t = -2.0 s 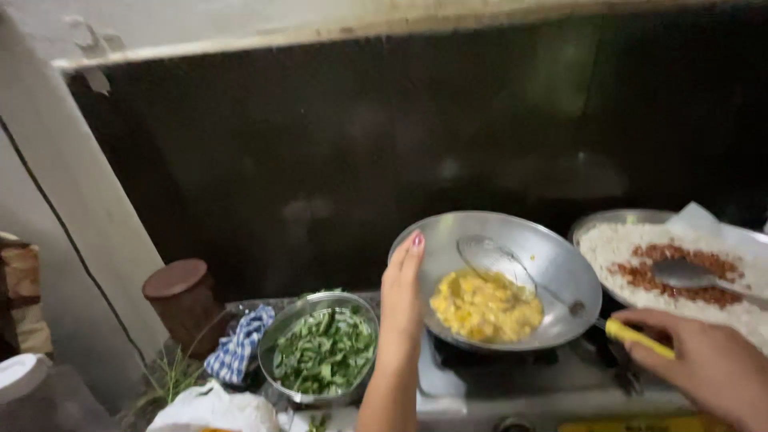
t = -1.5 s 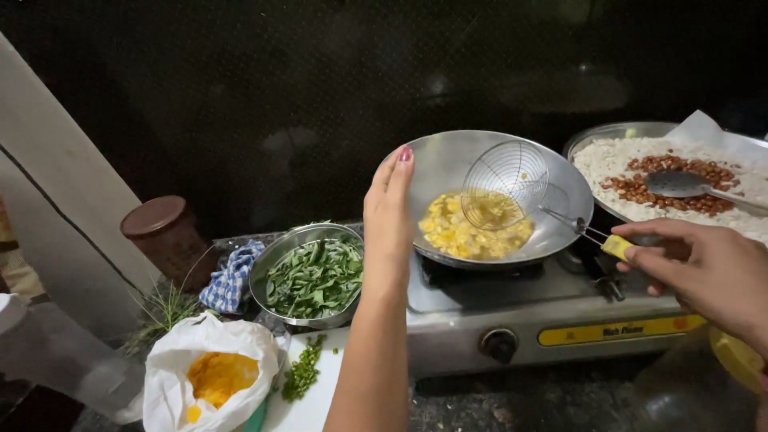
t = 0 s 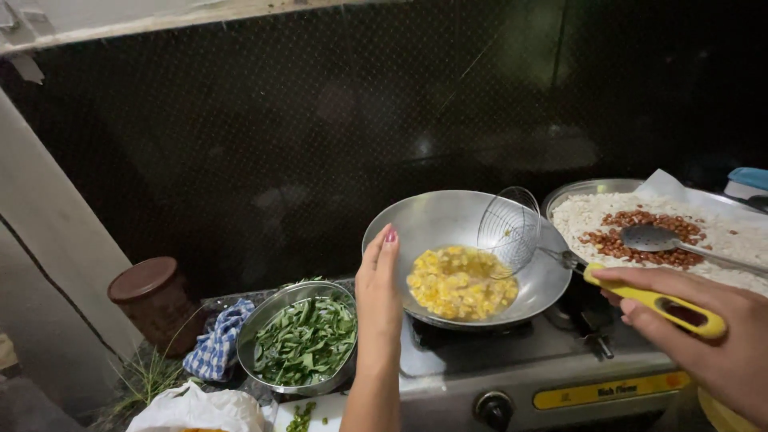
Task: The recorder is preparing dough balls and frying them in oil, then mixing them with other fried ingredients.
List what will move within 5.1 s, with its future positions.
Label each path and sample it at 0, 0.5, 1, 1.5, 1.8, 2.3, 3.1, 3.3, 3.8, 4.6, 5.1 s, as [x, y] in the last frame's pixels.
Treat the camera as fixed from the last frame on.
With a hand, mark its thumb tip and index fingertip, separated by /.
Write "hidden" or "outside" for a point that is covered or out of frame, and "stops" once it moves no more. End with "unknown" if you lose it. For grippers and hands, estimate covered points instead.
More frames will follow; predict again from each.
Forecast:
wire skimmer with yellow handle: [569, 259] [534, 277] [524, 283] [533, 270] [500, 279] [555, 251] [529, 268] [551, 245] [499, 271] [516, 269] [513, 269]
left hand: [389, 237]/[391, 225] [388, 239]/[391, 228] [387, 238]/[393, 230] [378, 211]/[398, 206] [390, 203]/[409, 201] [386, 213]/[403, 209] [391, 218]/[406, 209] [392, 221]/[406, 210] [389, 219]/[402, 211] [380, 222]/[394, 215] [365, 222]/[387, 214]
right hand: [623, 310]/[609, 287] [596, 323]/[585, 299] [599, 335]/[581, 309] [591, 316]/[578, 292] [573, 331]/[559, 306] [605, 304]/[594, 279] [595, 318]/[581, 298] [596, 293]/[595, 277] [584, 308]/[564, 288] [571, 303]/[564, 287] [578, 307]/[563, 289]

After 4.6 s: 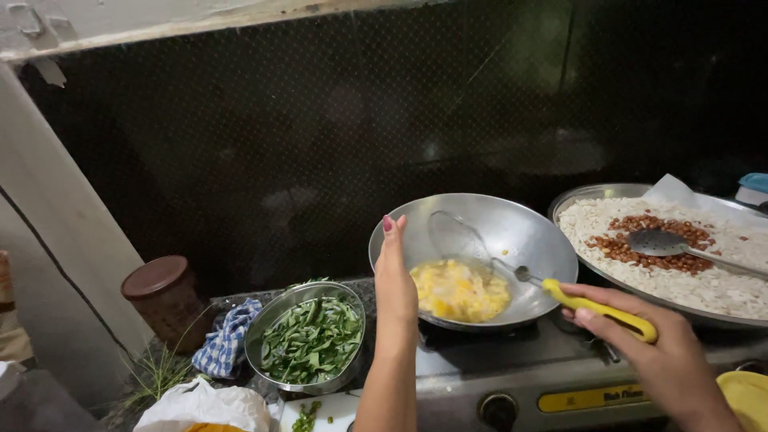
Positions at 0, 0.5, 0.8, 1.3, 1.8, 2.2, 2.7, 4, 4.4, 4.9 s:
wire skimmer with yellow handle: [523, 274] [521, 274] [569, 258] [540, 286] [524, 292] [518, 293] [530, 283] [546, 291] [600, 274] [518, 296]
bunch of yellow fried pieces: [461, 292] [474, 279] [470, 287] [470, 284] [441, 292] [438, 291] [458, 288] [470, 286] [468, 285] [445, 288]
left hand: [386, 225]/[400, 217] [372, 225]/[394, 217] [368, 228]/[390, 219] [356, 231]/[376, 223] [350, 235]/[370, 226] [350, 236]/[369, 228] [350, 235]/[371, 228] [355, 240]/[380, 227] [352, 239]/[382, 226] [351, 239]/[372, 231]
right hand: [579, 310]/[572, 293] [586, 314]/[571, 295] [611, 304]/[609, 289] [618, 321]/[601, 306] [621, 315]/[596, 303] [622, 322]/[593, 308] [628, 333]/[610, 315] [630, 347]/[612, 327] [660, 317]/[650, 295] [602, 327]/[584, 311]

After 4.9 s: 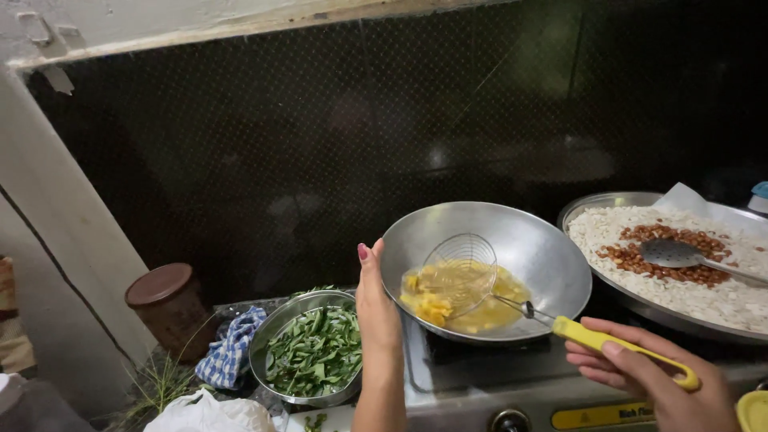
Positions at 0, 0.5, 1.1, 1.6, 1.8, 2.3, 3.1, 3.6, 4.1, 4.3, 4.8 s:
wire skimmer with yellow handle: [529, 310] [527, 289] [514, 314] [553, 291] [568, 285] [595, 278] [534, 312] [563, 299] [602, 280] [566, 296] [537, 316]
bunch of yellow fried pieces: [454, 300] [473, 295] [468, 296] [482, 291] [477, 292] [478, 294] [425, 297] [440, 282] [517, 267] [480, 291] [421, 300]
right hand: [619, 343]/[598, 326] [615, 359]/[599, 328] [618, 367]/[597, 347] [620, 348]/[608, 326] [632, 334]/[626, 320] [659, 325]/[651, 300] [634, 332]/[606, 325] [666, 325]/[639, 318] [681, 323]/[666, 296] [652, 328]/[636, 322] [640, 340]/[613, 332]

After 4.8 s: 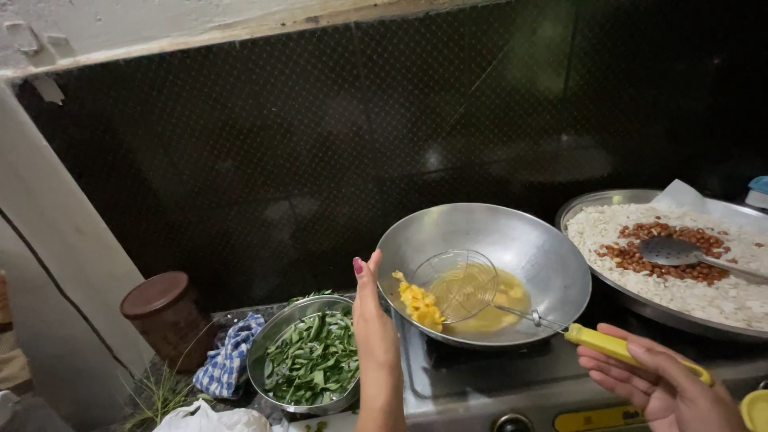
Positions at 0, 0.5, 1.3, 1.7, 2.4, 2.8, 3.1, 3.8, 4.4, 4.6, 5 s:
wire skimmer with yellow handle: [536, 318] [557, 313] [602, 291] [601, 304] [549, 321] [591, 296] [603, 287] [519, 304] [563, 293] [600, 284] [602, 303]
bunch of yellow fried pieces: [420, 304] [434, 286] [493, 259] [501, 285] [432, 306] [483, 274] [526, 261] [423, 282] [446, 268] [502, 265] [498, 293]
right hand: [640, 340]/[613, 333] [665, 343]/[632, 335] [707, 327]/[685, 314] [698, 326]/[676, 315] [659, 335]/[628, 329] [703, 321]/[674, 312] [684, 324]/[667, 303] [609, 322]/[586, 317] [663, 314]/[632, 311] [699, 310]/[677, 297] [705, 321]/[678, 312]

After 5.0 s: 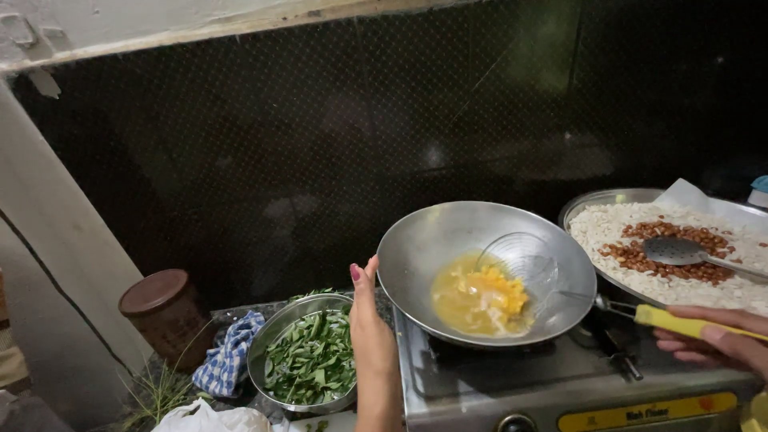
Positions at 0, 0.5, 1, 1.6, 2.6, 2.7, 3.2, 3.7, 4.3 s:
wire skimmer with yellow handle: [602, 302] [551, 313] [603, 276] [562, 299] [541, 304] [540, 303] [610, 283] [550, 314] [535, 320]
bunch of yellow fried pieces: [498, 292] [430, 300] [503, 257] [467, 282] [444, 257] [440, 256] [531, 256] [448, 297] [418, 295]
left hand: [351, 269]/[384, 254] [348, 270]/[376, 259] [348, 270]/[383, 257] [349, 269]/[381, 259] [472, 306]/[476, 286] [515, 324]/[507, 301] [401, 293]/[410, 286] [395, 293]/[406, 288] [390, 294]/[402, 290]
right hand: [707, 320]/[679, 312] [667, 330]/[631, 322] [708, 302]/[680, 289] [665, 322]/[636, 313] [641, 356]/[607, 336] [640, 357]/[606, 337] [704, 327]/[676, 303] [658, 348]/[627, 329] [648, 354]/[619, 340]

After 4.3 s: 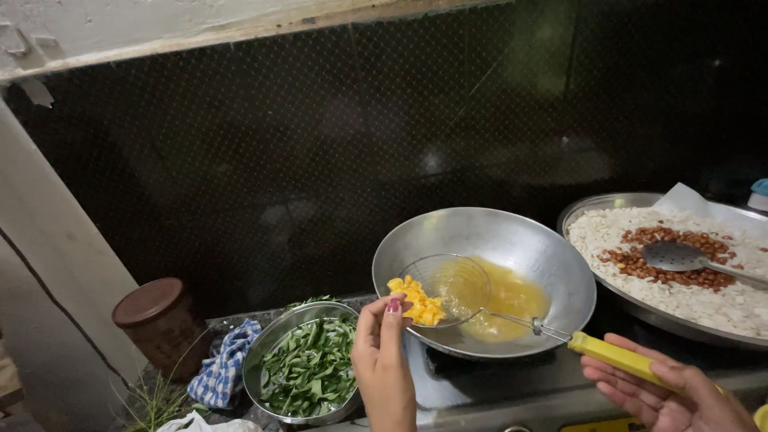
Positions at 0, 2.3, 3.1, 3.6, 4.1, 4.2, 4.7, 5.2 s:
wire skimmer with yellow handle: [536, 326] [501, 310] [508, 339] [523, 334] [521, 334] [521, 335] [524, 335] [531, 337]
bunch of yellow fried pieces: [418, 301] [431, 234] [450, 253] [460, 248] [457, 247] [454, 248] [460, 246] [468, 243]
left hand: [389, 304]/[402, 299] [535, 360]/[522, 322] [535, 382]/[519, 348] [566, 392]/[550, 341] [571, 400]/[566, 367] [571, 402]/[566, 369] [569, 397]/[561, 374] [569, 390]/[544, 364]

